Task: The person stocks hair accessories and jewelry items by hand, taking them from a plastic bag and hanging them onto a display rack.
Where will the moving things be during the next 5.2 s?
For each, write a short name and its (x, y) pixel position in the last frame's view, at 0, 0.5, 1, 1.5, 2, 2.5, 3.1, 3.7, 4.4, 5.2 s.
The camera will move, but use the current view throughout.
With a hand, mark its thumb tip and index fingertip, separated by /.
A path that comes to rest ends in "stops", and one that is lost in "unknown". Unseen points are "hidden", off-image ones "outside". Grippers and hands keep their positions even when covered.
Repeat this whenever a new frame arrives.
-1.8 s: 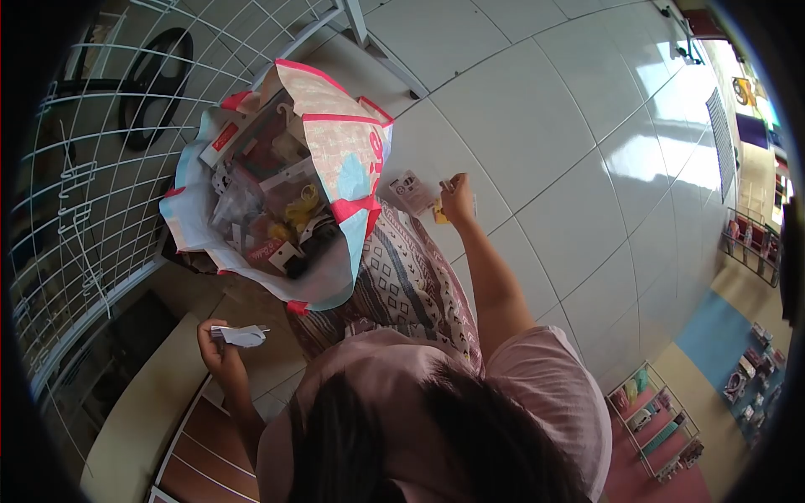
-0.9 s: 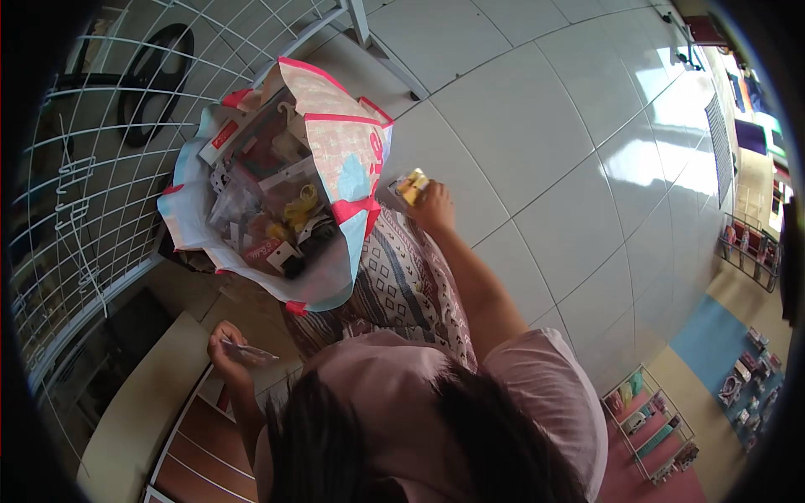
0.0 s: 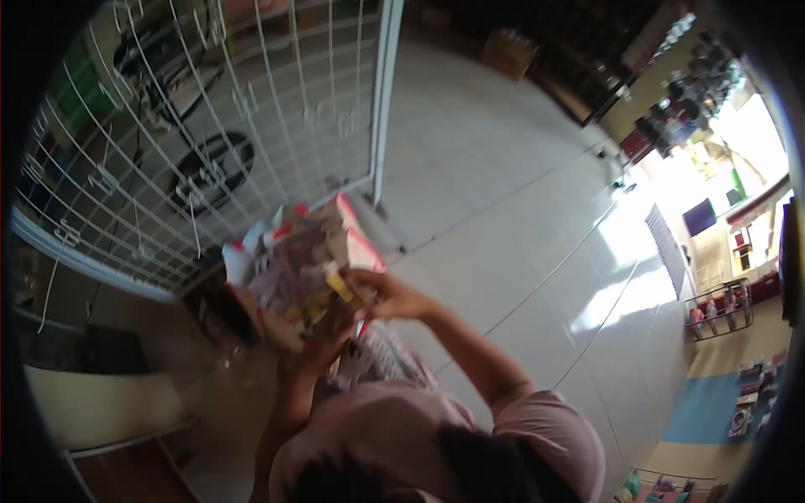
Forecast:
yellow carded hair accessory: (340, 284) (322, 300) hidden hidden hidden hidden hidden hidden hidden hidden
yellow carded hair accessory: (280, 347) (285, 297) (235, 264) (218, 237) (121, 42) (80, 70) (108, 78) hidden hidden hidden
white round-topped accessory card with girl picture: (295, 379) (316, 367) (287, 349) (231, 307) (119, 186) (83, 201) (115, 240) (68, 209) (123, 220) hidden
left hand: (354, 321)/(351, 302) (299, 323)/(293, 298) (242, 306)/(233, 288) (212, 273)/(209, 255) unknown
right hand: (359, 318)/(342, 279) (302, 339)/(314, 287) unknown

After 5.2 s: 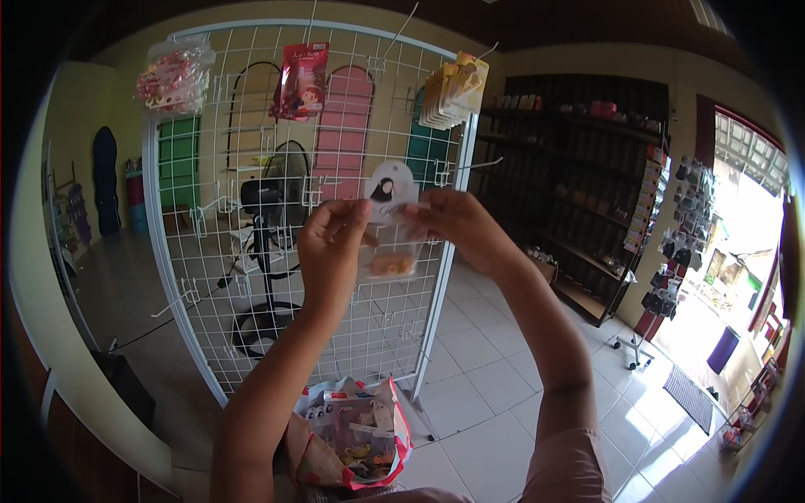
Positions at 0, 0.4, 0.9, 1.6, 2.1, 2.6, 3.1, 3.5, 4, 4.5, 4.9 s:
white round-topped accessory card with girl picture: (391, 220) (505, 65) (472, 85) (450, 102) (456, 91) (492, 82) hidden hidden hidden hidden hidden
left hand: (362, 204)/(363, 212) (355, 319)/(352, 302) (282, 422)/(284, 419) (287, 454)/(289, 451) (284, 449)/(288, 450) (293, 457)/(296, 458) (296, 465)/(299, 463) (338, 466)/(341, 452) (337, 483)/(337, 480) (331, 485)/(334, 478) (341, 458)/(301, 420)
right hand: (413, 202)/(410, 209) (519, 57)/(508, 65) (497, 62)/(491, 75) (438, 65)/(489, 64) (446, 82)/(489, 63) (466, 81)/(493, 55) (463, 102)/(520, 78) (376, 415)/(374, 407) (375, 440)/(376, 433) (367, 438)/(364, 430) (330, 437)/(327, 430)

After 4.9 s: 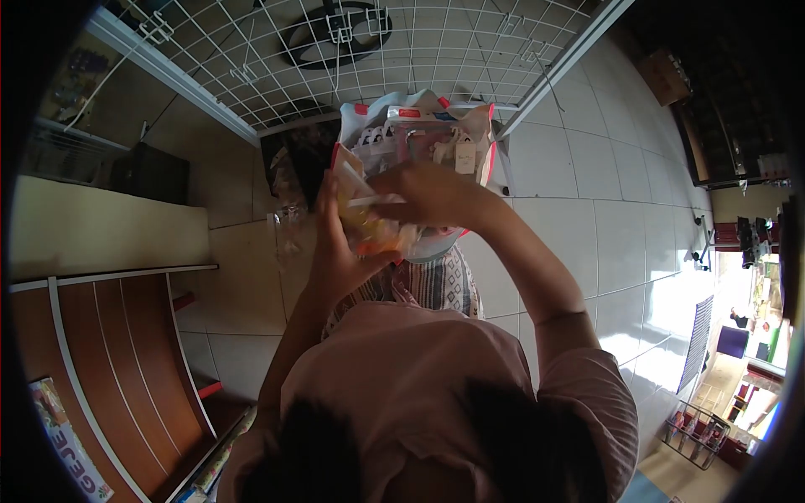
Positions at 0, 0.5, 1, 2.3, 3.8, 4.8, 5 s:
clear packet of orange hair accessories: (380, 226) (313, 228) (309, 215) hidden (333, 336) hidden hidden
clear packet of yellow hair ties: (365, 220) (304, 233) (300, 225) hidden (346, 281) (200, 132) (184, 67)
left hand: (394, 245)/(334, 179) (315, 254)/(299, 223) (294, 246)/(315, 210) unknown
right hand: (382, 206)/(379, 188) (364, 192)/(374, 188) (396, 196)/(398, 192) unknown

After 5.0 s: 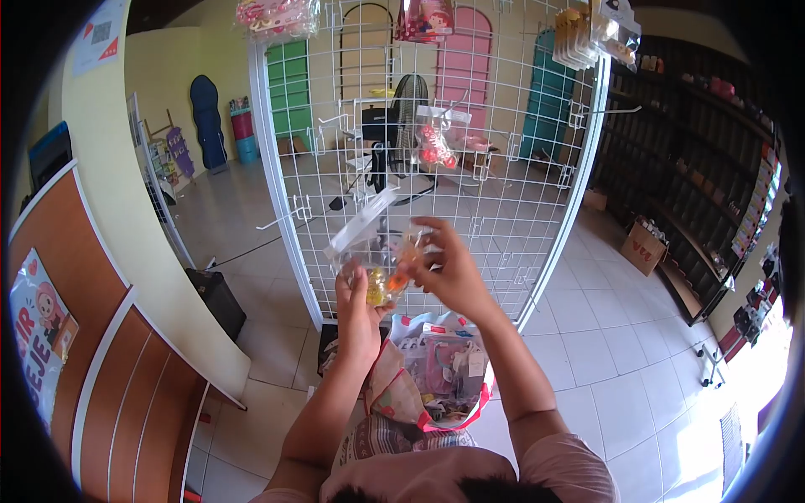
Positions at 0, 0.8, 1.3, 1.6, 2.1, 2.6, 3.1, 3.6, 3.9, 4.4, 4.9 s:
clear packet of orange hair accessories: (392, 251) (472, 131) (445, 133) (437, 145) (437, 145) (437, 145) (437, 145) hidden hidden hidden hidden
clear packet of yellow hair ties: (370, 262) (366, 303) (379, 309) (375, 278) (460, 135) (469, 141) (468, 141) hidden hidden hidden hidden
clear packet of round yellow hair accessories: hidden hidden hidden hidden hidden hidden hidden hidden (417, 389) (408, 385) (400, 380)
left hand: (369, 272)/(359, 261) (369, 295)/(361, 295) (369, 301)/(371, 300) (366, 282)/(362, 276) (429, 362)/(428, 350) (405, 408)/(416, 394) (414, 407)/(429, 382) (407, 401)/(411, 393) (397, 415)/(397, 414) (392, 420)/(393, 418) (393, 423)/(394, 418)
right hand: (404, 268)/(417, 223) (477, 155)/(497, 128) (442, 177)/(463, 152) (398, 258)/(401, 260) (495, 110)/(491, 123) (503, 116)/(499, 127) (497, 117)/(494, 129) (445, 237)/(450, 236) (460, 420)/(462, 411) (398, 395)/(396, 384) (405, 387)/(407, 380)

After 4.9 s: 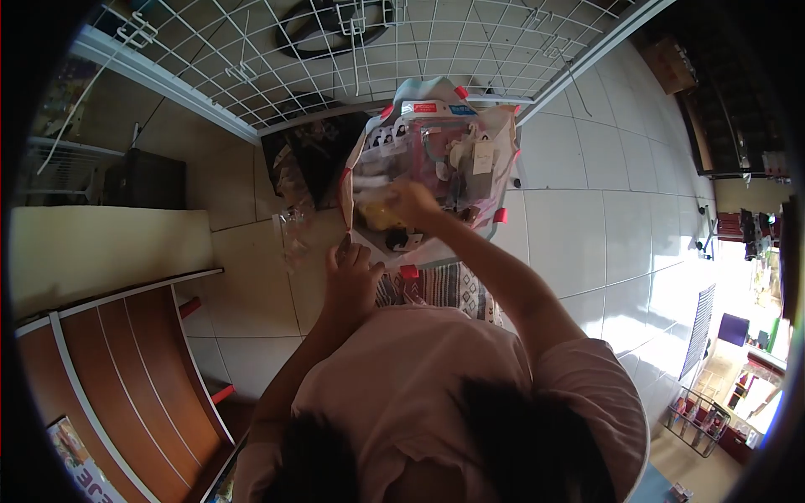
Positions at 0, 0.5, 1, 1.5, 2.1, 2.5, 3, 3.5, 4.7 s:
clear packet of pink hair accessories: hidden (390, 199) (387, 258) (369, 269) (262, 168) hidden hidden hidden hidden
clear packet of peach and orange hair clips: hidden (362, 182) (334, 211) (295, 212) (121, 167) (124, 216) (192, 236) hidden hidden
left hand: (379, 277)/(379, 269) (384, 230)/(377, 199) (352, 252)/(346, 221) (332, 251)/(330, 214) (184, 226)/(177, 146) (149, 318)/(151, 214) (216, 326)/(136, 201) unknown
right hand: (386, 204)/(388, 190) (418, 167)/(416, 155) unknown

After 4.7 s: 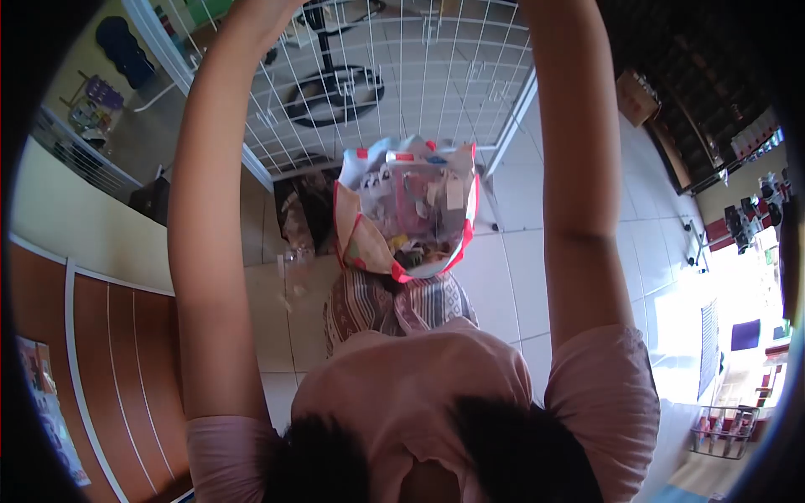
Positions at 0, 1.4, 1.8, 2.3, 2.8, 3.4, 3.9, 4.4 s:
clear packet of yellow clips and hair ties: hidden (382, 228) (385, 225) (383, 236) (390, 211) (494, 166) (515, 221) (507, 220)
left hand: outside (380, 288)/(377, 282) (378, 286)/(377, 283) (382, 282)/(380, 279) (380, 281)/(381, 277) (384, 270)/(382, 269) (405, 232)/(408, 222) (400, 229)/(399, 230)

